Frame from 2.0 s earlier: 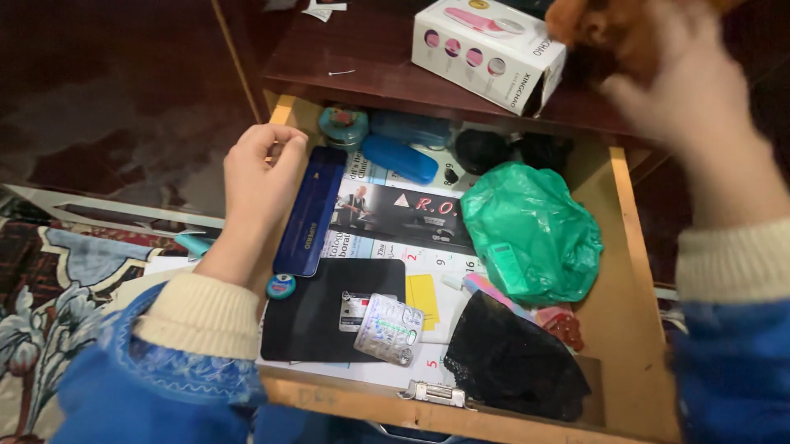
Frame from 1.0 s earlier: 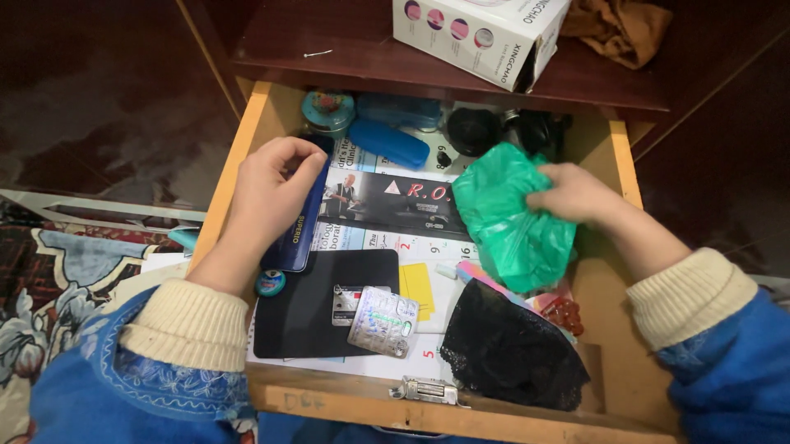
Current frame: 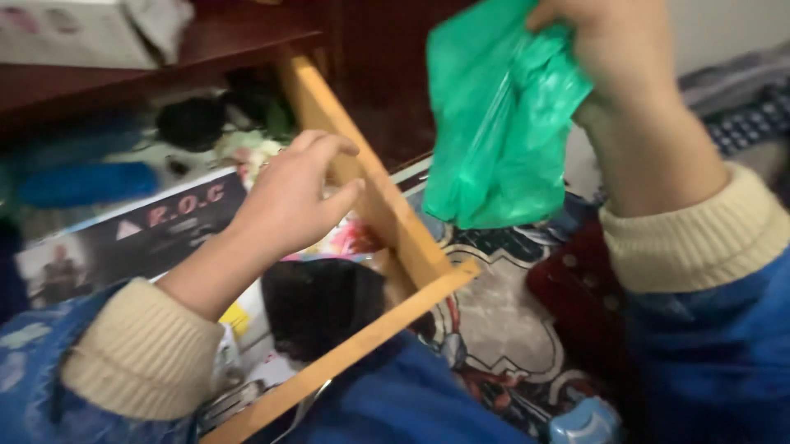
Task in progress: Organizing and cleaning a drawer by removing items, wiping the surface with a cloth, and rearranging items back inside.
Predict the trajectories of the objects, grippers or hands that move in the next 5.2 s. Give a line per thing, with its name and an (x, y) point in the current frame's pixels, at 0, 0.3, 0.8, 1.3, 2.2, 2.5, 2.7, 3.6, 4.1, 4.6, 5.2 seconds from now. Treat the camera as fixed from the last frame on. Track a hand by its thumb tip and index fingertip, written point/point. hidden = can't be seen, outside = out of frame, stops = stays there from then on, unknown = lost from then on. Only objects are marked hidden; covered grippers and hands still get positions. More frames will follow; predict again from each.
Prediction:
green plastic bag: (500, 117) (522, 208) (462, 266) (463, 300) (463, 300) (463, 300) hidden hidden hidden hidden hidden
wicker basket with artificial flowers: (251, 158) (251, 158) (251, 158) (268, 143) outside outside outside hidden hidden hidden hidden
black lace cloth: (321, 306) (321, 306) (321, 306) (321, 306) (321, 306) (321, 306) (321, 306) (255, 247) (152, 246) (143, 259) (111, 249)
left hand: (353, 184)/(354, 157) (376, 157)/(396, 150) (318, 214)/(302, 210) (295, 170)/(284, 174) outside outside/(15, 184) (58, 195)/(73, 197) (210, 235)/(182, 204) (123, 224)/(134, 231) (116, 230)/(130, 235) (92, 229)/(102, 217)
right hand: (537, 35)/(576, 12) (535, 165)/(542, 159) (476, 269)/(476, 267) (455, 184)/(453, 175) (249, 188)/(240, 160) outside (125, 48)/outside (251, 215)/(230, 218) (298, 254)/(300, 244) (307, 254)/(314, 252) (331, 278)/(318, 263)

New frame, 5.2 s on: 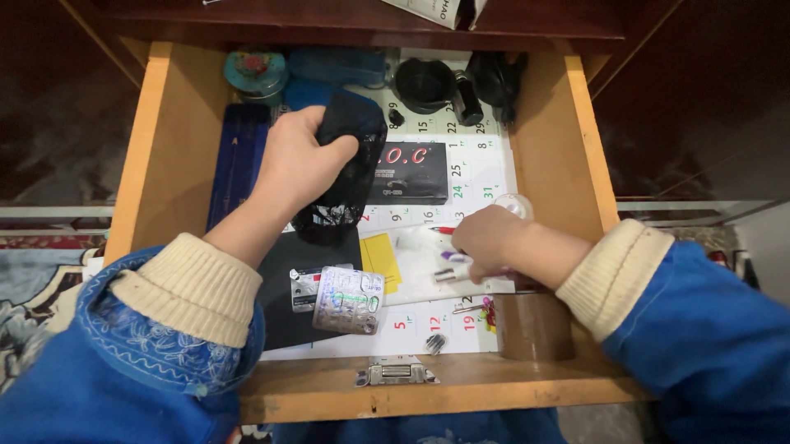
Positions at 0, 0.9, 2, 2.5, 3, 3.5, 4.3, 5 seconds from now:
black lace cloth: (342, 166) (324, 134) (377, 274) (366, 266) outside outside outside (15, 233)
toothbrush and silver-capped tube bunch: (457, 264) (457, 274) (506, 105) (514, 105) (365, 50) outside outside outside
pink cosmetic tube with white cap: hidden hidden (456, 200) (444, 191) outside outside outside hidden
left hand: (339, 145)/(348, 137) (318, 120)/(307, 125) (459, 223)/(450, 215) (443, 221)/(433, 216) (39, 228)/(52, 227) outside outside outside/(23, 192)
right hand: (480, 279)/(472, 257) (487, 298)/(491, 271) (460, 166)/(452, 159) (451, 157)/(454, 145) (312, 173)/(322, 164) outside outside outside

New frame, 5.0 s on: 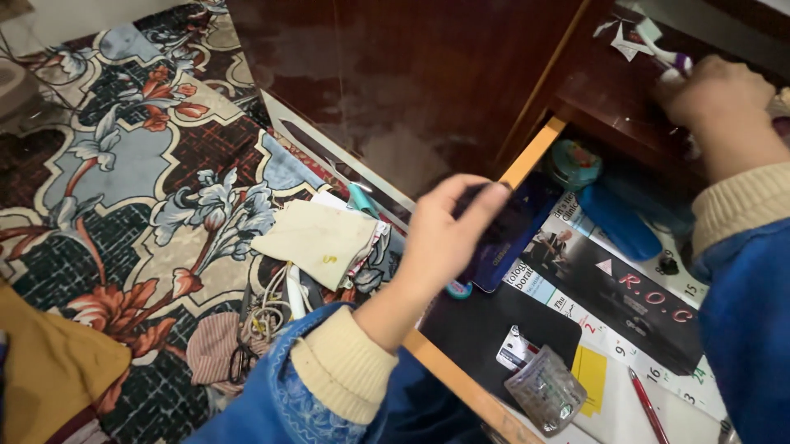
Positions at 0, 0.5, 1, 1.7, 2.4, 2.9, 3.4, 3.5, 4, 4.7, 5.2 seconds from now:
black lace cloth: (491, 216) (388, 199) (367, 223) (342, 251) (342, 251) (342, 251) (342, 251) (342, 251) (342, 251) hidden hidden
pastel rainbow comb: hidden (412, 200) (392, 217) (368, 238) (368, 238) (368, 238) (368, 238) (368, 238) hidden hidden hidden
toothbrush and silver-capped tube bunch: (667, 59) (646, 85) (684, 107) stops
silver pill blister packs: (541, 385) (541, 385) (539, 378) (574, 330) (549, 353) (613, 301) (562, 292) (555, 288) (306, 153) (311, 255) (338, 232)
black mouse pad: (494, 339) (494, 339) (494, 339) (494, 339) (494, 339) (533, 324) (603, 247) (598, 246) (280, 135) (317, 251) (347, 242)
white handwritten paper: hidden hidden hidden hidden hidden (545, 364) (545, 364) (545, 364) (483, 345) (541, 297) (520, 235)
left hand: (501, 192)/(500, 192) (378, 176)/(379, 146) (357, 196)/(338, 146) (548, 252)/(544, 244) (549, 264)/(546, 258) (581, 303)/(561, 300) (631, 286)/(621, 271) (621, 293)/(614, 272) (296, 181)/(270, 164) (290, 220)/(272, 215) (502, 240)/(502, 203)
right hand: (652, 87)/(707, 77) (626, 112)/(648, 82) (543, 406)/(550, 336) (589, 355)/(581, 311) (569, 352)/(574, 318) (667, 321)/(664, 300) (634, 286)/(621, 284) (631, 280)/(618, 281) (470, 370)/(465, 313) (550, 283)/(553, 286) (569, 204)/(559, 166)

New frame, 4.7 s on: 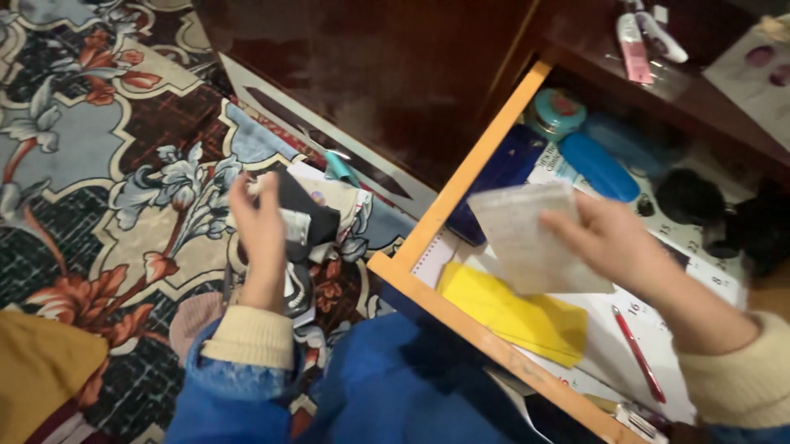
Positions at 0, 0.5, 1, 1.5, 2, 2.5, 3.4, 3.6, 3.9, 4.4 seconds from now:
silver pill blister packs: (291, 224) (315, 200) stops
black mouse pad: (300, 212) (327, 190) stops
white handwritten paper: (533, 237) (521, 165) (282, 184) (313, 204) stops
red pen: (638, 354) (638, 354) (638, 354) (638, 354) (638, 354) (638, 354) (657, 319) (660, 320) (667, 315) (606, 248)
left hand: (269, 178)/(248, 175) (507, 163)/(500, 132) (274, 172)/(263, 181) (257, 209)/(236, 212) (549, 112)/(556, 95) (565, 311)/(572, 287) (563, 245)/(548, 222) (564, 243)/(551, 219) (565, 242)/(558, 217) (573, 242)/(574, 237)
right hand: (543, 219)/(546, 224) (574, 119)/(560, 85) (517, 314)/(527, 248) (524, 308)/(541, 256) (554, 306)/(556, 261) (664, 355)/(688, 366) (669, 344)/(666, 344) (670, 341)/(667, 341) (667, 328)/(664, 336) (605, 254)/(601, 249)

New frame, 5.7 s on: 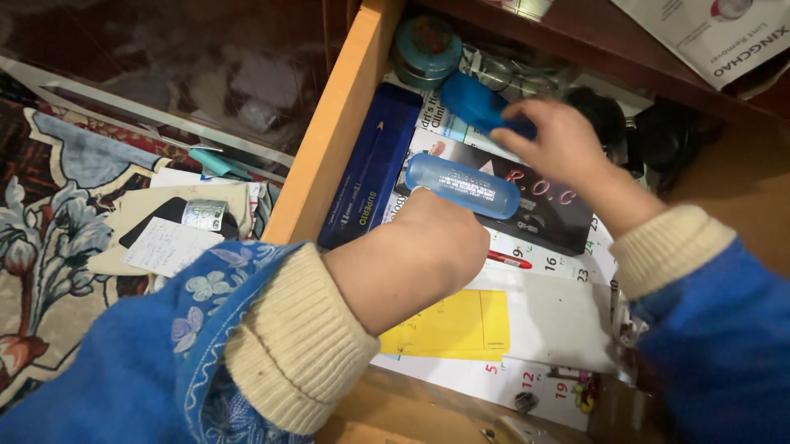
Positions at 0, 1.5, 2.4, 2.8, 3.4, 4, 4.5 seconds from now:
red pen: (506, 259) (502, 264) (449, 122) (451, 134) (454, 137) (465, 153) (508, 133)
translucent blue glasses case: (462, 186) (496, 54) (519, 70) stops
black R.O.C box: (525, 201) (525, 201) (525, 201) (504, 193) (555, 237) (508, 263) (485, 224)
left hand: (447, 250)/(448, 262) (439, 261)/(448, 271) (392, 156)/(393, 166) (390, 164)/(395, 173) (395, 155)/(395, 161) (415, 160)/(409, 162) (481, 203)/(459, 179)
right hand: (494, 143)/(502, 118) (516, 83)/(521, 54) (394, 257)/(391, 195) (485, 230)/(484, 149) (535, 266)/(510, 185) (516, 307)/(469, 225) (504, 251)/(512, 149)

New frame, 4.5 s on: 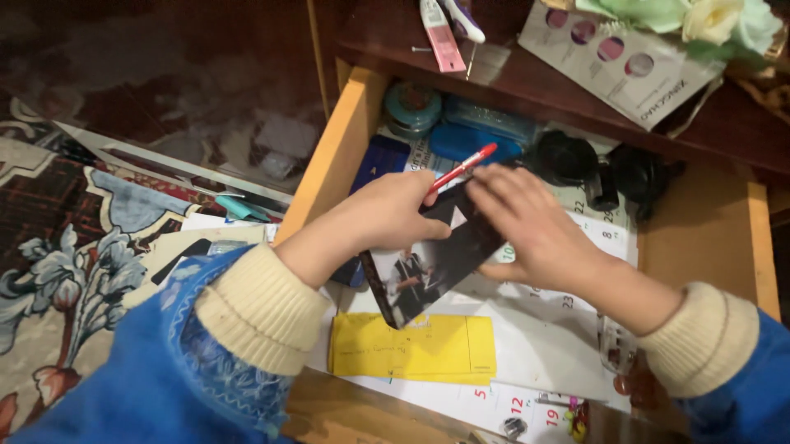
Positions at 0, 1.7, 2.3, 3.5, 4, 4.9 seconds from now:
red pen: (460, 170) (4, 360) outside (223, 276) hidden hidden
black R.O.C box: (444, 247) (57, 372) (57, 372) (57, 372) (57, 372) hidden
long navy Superio box: (380, 166) (56, 325) (60, 428) (52, 427) hidden hidden
left hand: (442, 229)/(425, 209) (40, 365)/(62, 362) (81, 422)/(72, 442) (218, 296)/(222, 303) (203, 248)/(187, 218) (383, 278)/(392, 263)
right hand: (474, 273)/(469, 183) (95, 331)/(91, 279) (119, 341)/(127, 290) (582, 181)/(589, 101) (445, 156)/(446, 150) (523, 197)/(521, 181)

